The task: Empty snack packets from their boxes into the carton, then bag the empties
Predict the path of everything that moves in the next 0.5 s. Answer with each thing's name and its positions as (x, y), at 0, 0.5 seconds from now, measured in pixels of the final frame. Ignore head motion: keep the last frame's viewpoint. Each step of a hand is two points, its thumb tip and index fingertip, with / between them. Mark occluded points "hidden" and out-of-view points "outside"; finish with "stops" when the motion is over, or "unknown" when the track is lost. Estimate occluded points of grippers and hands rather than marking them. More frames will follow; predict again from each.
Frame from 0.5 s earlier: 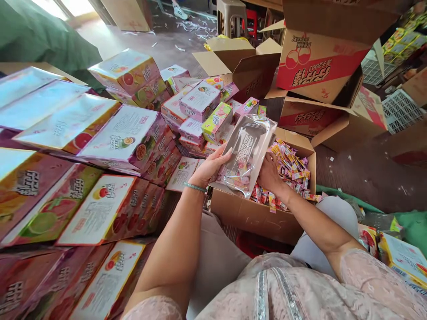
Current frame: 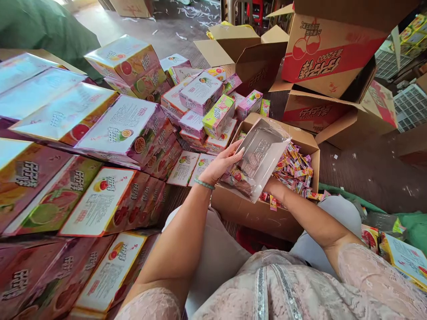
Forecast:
pink and yellow grapefruit snack box: (256, 158) (233, 139)
left hand: (245, 153)/(247, 142) (225, 135)/(225, 132)

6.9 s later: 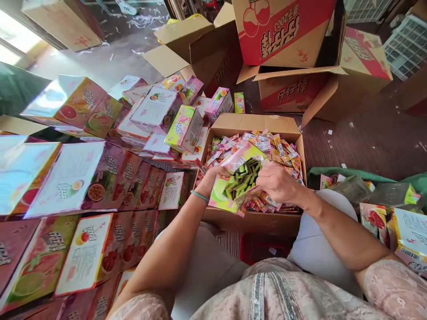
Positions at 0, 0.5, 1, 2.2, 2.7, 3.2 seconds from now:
green and pink guava snack box: (237, 178) (238, 195) (237, 162) (217, 133) (195, 161) (147, 170)
right hand: (253, 185)/(260, 192) (267, 140)/(269, 155) (266, 147)/(270, 150) (255, 142)/(259, 147) (231, 153)/(240, 162) (229, 158)/(239, 142)

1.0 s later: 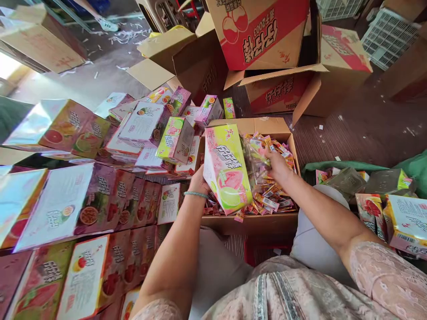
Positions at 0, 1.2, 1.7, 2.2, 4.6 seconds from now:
green and pink guava snack box: (230, 167) (206, 141) (186, 172) (139, 186) outside
right hand: (257, 150)/(261, 152) (245, 146)/(249, 151) (221, 160)/(232, 168) (222, 164)/(231, 148) outside

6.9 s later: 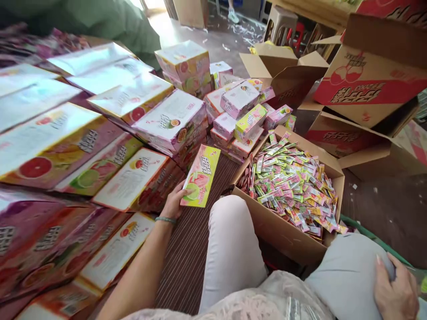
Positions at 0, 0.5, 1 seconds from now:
green and pink guava snack box: (201, 176) (248, 179) (309, 182)
right hand: (376, 258)/(385, 253) (365, 192)/(338, 173) (334, 176)/(317, 176)

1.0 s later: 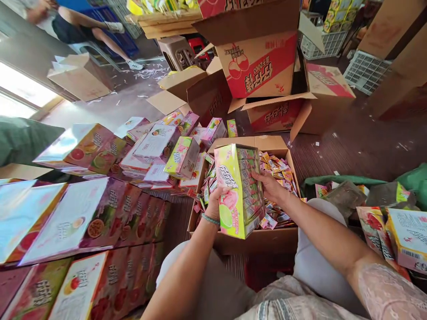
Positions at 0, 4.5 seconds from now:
green and pink guava snack box: (238, 189) (196, 181)
left hand: (231, 187)/(233, 184) (183, 184)/(184, 167)
right hand: (251, 172)/(249, 174) (226, 211)/(232, 207)

